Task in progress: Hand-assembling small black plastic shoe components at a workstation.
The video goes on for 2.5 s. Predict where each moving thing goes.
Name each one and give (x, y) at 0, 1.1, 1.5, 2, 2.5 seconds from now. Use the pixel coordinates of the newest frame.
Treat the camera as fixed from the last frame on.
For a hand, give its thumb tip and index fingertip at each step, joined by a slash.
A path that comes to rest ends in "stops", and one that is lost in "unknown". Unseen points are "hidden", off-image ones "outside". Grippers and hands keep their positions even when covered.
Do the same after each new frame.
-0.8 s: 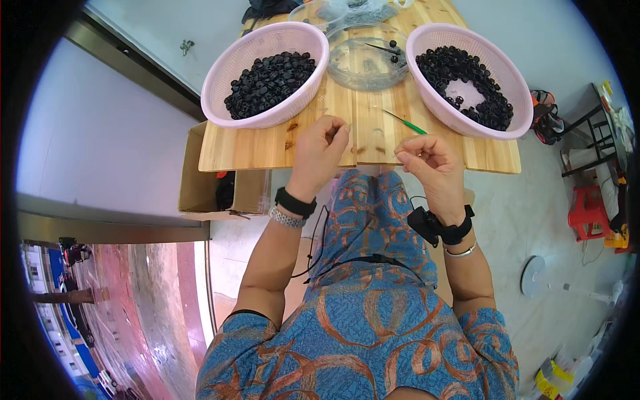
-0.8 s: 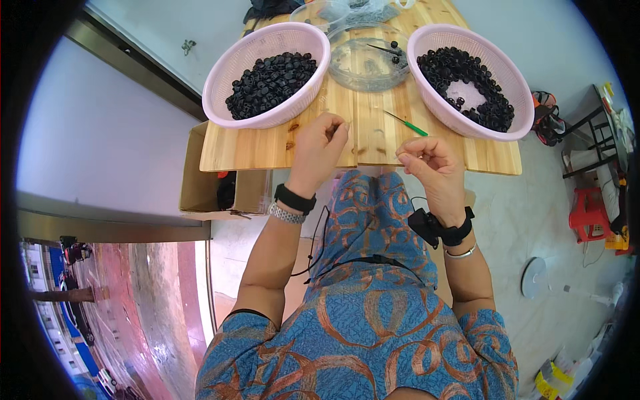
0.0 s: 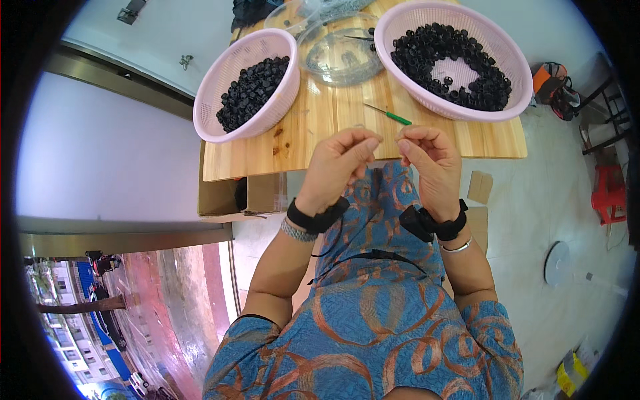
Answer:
tiny metal spring: (397, 140) (377, 176) hidden hidden hidden
left hand: (369, 138)/(374, 136) (370, 187)/(372, 170) (371, 193)/(369, 175) (372, 192)/(371, 176) (368, 188)/(372, 172)
right hand: (405, 145)/(408, 136) (388, 178)/(383, 168) (381, 186)/(378, 177) (383, 190)/(380, 182) (386, 187)/(382, 176)

